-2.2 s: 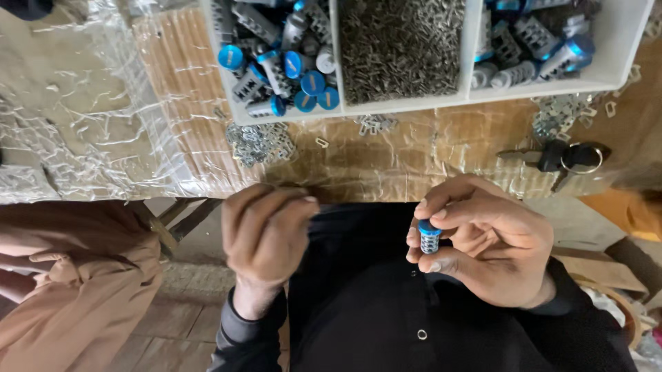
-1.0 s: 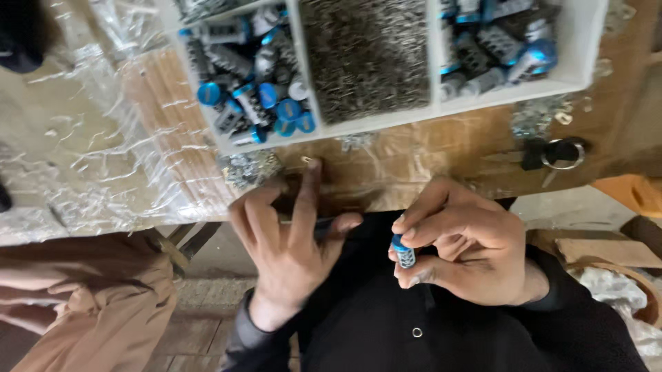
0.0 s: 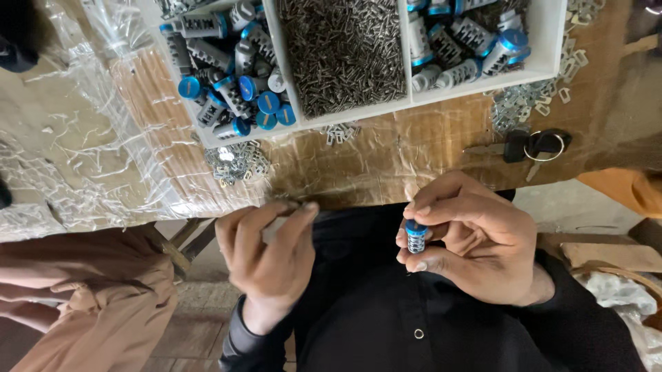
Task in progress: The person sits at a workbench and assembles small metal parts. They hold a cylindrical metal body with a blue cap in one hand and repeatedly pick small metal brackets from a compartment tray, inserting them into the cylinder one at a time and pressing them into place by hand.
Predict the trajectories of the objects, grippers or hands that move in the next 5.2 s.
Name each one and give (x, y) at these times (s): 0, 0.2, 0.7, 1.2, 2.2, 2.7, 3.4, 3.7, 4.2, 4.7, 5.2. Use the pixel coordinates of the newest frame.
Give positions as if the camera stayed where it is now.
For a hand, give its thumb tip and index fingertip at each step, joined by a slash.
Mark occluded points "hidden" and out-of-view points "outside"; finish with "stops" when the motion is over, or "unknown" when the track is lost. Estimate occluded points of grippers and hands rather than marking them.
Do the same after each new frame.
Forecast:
metal lock cylinder with blue cap: (416, 237) (409, 237) (392, 264) (425, 242) (403, 232) (396, 236) (388, 268) (408, 243) (410, 235) (459, 244) (474, 251)
left hand: (305, 215)/(307, 211) (389, 248)/(388, 251) (392, 274)/(374, 236) (370, 210)/(356, 177) (403, 255)/(403, 243) (388, 232)/(379, 235) (387, 279)/(381, 260) (371, 209)/(337, 168) (402, 252)/(400, 248) (424, 245)/(429, 209) (430, 188)/(420, 130)
right hand: (419, 255)/(419, 214) (418, 258)/(416, 224) (403, 284)/(392, 248) (425, 263)/(426, 228) (407, 250)/(404, 218) (399, 262)/(403, 225) (388, 286)/(379, 258) (411, 268)/(414, 228) (416, 258)/(416, 222) (465, 262)/(467, 228) (477, 277)/(483, 242)

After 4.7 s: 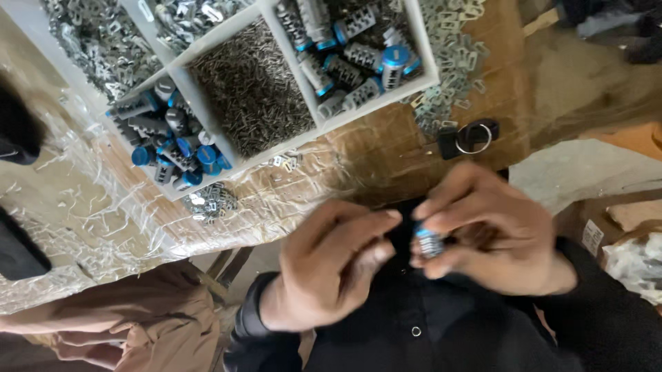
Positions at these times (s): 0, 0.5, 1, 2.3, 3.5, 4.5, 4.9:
metal lock cylinder with blue cap: (428, 242) (443, 246) (406, 240) (556, 171) (366, 226) (368, 245) hidden
metal lock cylinder with blue cap: (316, 21) (316, 21) (316, 21) (316, 21) (316, 21) (316, 21) outside
black-headed keys on a ring: (464, 139) (464, 139) (464, 139) (469, 149) (336, 218) (336, 278) (213, 148)
left hand: (398, 247)/(392, 212) (396, 190)/(369, 138) (314, 218)/(320, 216) (454, 171)/(469, 144) (350, 244)/(329, 223) (349, 247)/(342, 249) (249, 137)/(232, 120)
right hand: (437, 258)/(433, 224) (451, 271)/(450, 236) (415, 260)/(409, 221) (546, 168)/(565, 152) (380, 229)/(382, 210) (374, 249)/(373, 230) (339, 46)/(350, 0)

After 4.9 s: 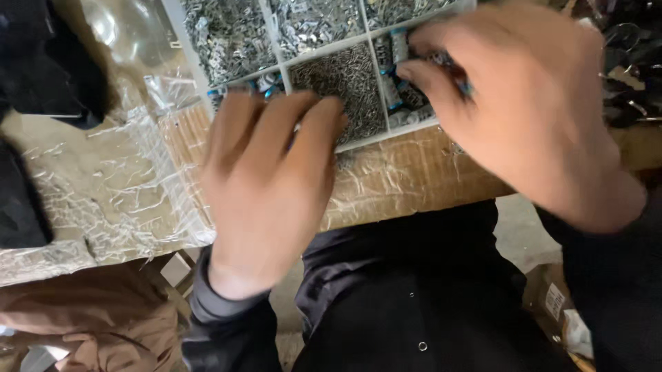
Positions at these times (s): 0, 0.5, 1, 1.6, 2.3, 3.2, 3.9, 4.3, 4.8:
metal lock cylinder with blue cap: (400, 48) (352, 54) (366, 58) (360, 87) (358, 87) (355, 88) (371, 49) (361, 79) (365, 62)
black-headed keys on a ring: (318, 138) outside outside hidden hidden hidden hidden hidden hidden
left hand: (332, 135)/(326, 119) (346, 96)/(340, 80) (346, 92)/(338, 77) (342, 99)/(337, 91) (340, 105)/(329, 88) (333, 106)/(299, 88) (358, 75)/(345, 68) (344, 98)/(329, 84) (358, 88)/(341, 73)
right hand: (407, 83)/(425, 54) (373, 65)/(367, 35) (378, 78)/(371, 30) (371, 108)/(368, 58) (368, 102)/(364, 60) (368, 103)/(357, 68) (379, 77)/(382, 20) (377, 93)/(377, 51) (368, 79)/(371, 31)

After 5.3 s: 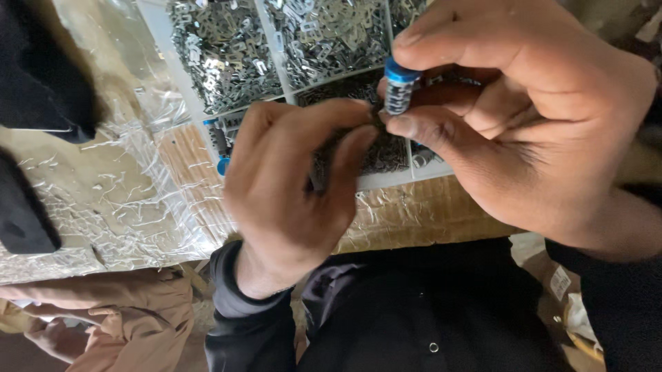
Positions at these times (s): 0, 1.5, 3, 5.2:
metal lock cylinder with blue cap: (398, 88) (384, 129) (396, 136) (465, 286)
left hand: (370, 124)/(354, 114) (352, 152)/(318, 142) (356, 150)/(308, 135) outside
right hand: (408, 109)/(415, 53) (395, 138)/(392, 101) (404, 133)/(419, 110) (462, 303)/(478, 285)

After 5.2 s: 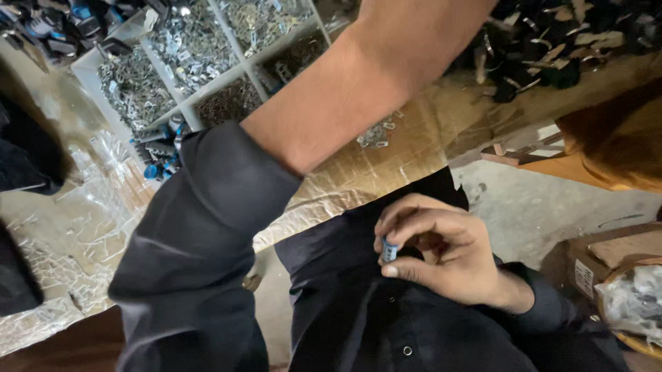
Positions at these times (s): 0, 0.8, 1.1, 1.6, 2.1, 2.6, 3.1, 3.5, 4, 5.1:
metal lock cylinder with blue cap: (389, 250) (386, 231) (423, 216) (445, 144) (430, 219) (321, 283) (330, 284) (337, 271) (339, 264) (325, 272)
left hand: (459, 25)/(464, 19) (374, 70)/(387, 62) (278, 272)/(278, 260) (367, 177)/(363, 157) (318, 229)/(315, 216) (273, 241)/(238, 218) (288, 251)/(248, 229) (288, 252)/(248, 230) (272, 257)/(260, 256) (288, 259)/(263, 238)
right hand: (394, 269)/(395, 244) (389, 246)/(391, 219) (434, 238)/(441, 214) (447, 171)/(471, 137) (427, 240)/(436, 203) (334, 302)/(318, 274) (338, 296)/(324, 270) (343, 287)/(331, 260) (347, 280)/(333, 250) (337, 291)/(319, 259)

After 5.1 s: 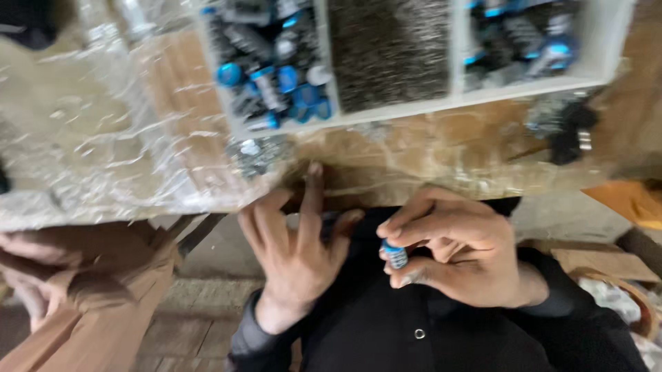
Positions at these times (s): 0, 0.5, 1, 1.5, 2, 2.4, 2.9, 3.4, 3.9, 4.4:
metal lock cylinder with blue cap: (395, 254) (448, 244) (433, 241) (447, 256) (447, 248) (443, 242) (429, 232) (411, 247) (451, 240) (483, 244)
left hand: (338, 218)/(319, 189) (432, 250)/(436, 249) (412, 210)/(413, 181) (427, 204)/(397, 147) (416, 198)/(401, 148) (384, 237)/(392, 225) (423, 249)/(427, 242) (327, 211)/(313, 194) (432, 242)/(433, 241) (468, 219)/(478, 187)
right hand: (402, 277)/(395, 239) (452, 266)/(455, 230) (434, 265)/(434, 230) (449, 276)/(450, 244) (448, 270)/(453, 236) (440, 264)/(449, 228) (434, 253)/(433, 217) (414, 267)/(410, 233) (455, 261)/(460, 224) (479, 267)/(489, 230)

